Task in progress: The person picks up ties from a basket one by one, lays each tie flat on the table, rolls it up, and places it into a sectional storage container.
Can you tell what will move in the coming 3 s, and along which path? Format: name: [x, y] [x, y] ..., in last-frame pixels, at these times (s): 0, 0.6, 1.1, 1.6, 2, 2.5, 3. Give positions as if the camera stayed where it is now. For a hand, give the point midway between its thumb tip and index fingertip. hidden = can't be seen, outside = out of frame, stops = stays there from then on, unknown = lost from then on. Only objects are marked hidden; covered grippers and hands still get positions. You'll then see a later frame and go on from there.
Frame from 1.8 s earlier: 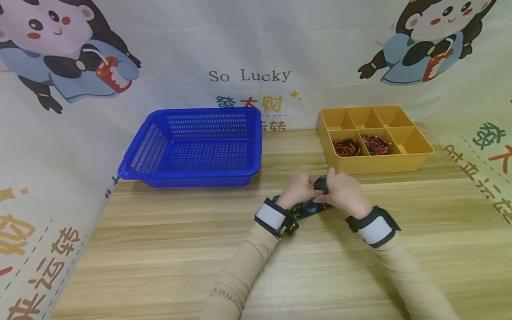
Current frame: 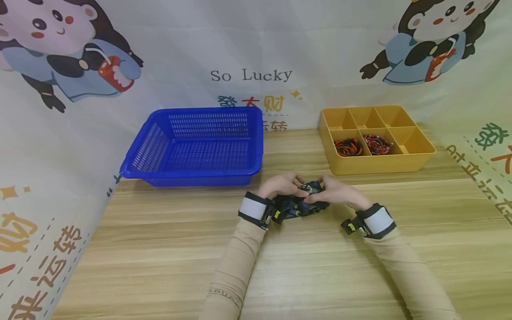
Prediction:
dark blue floral tie: [306, 201] [309, 198] [313, 193] [311, 192] [312, 188] [313, 192] hidden
left hand: [297, 188] [286, 194] [296, 189] [298, 184] [301, 179] [300, 184] unknown
right hand: [301, 190] [309, 186] [309, 185] [305, 181] [304, 179] [300, 188] unknown

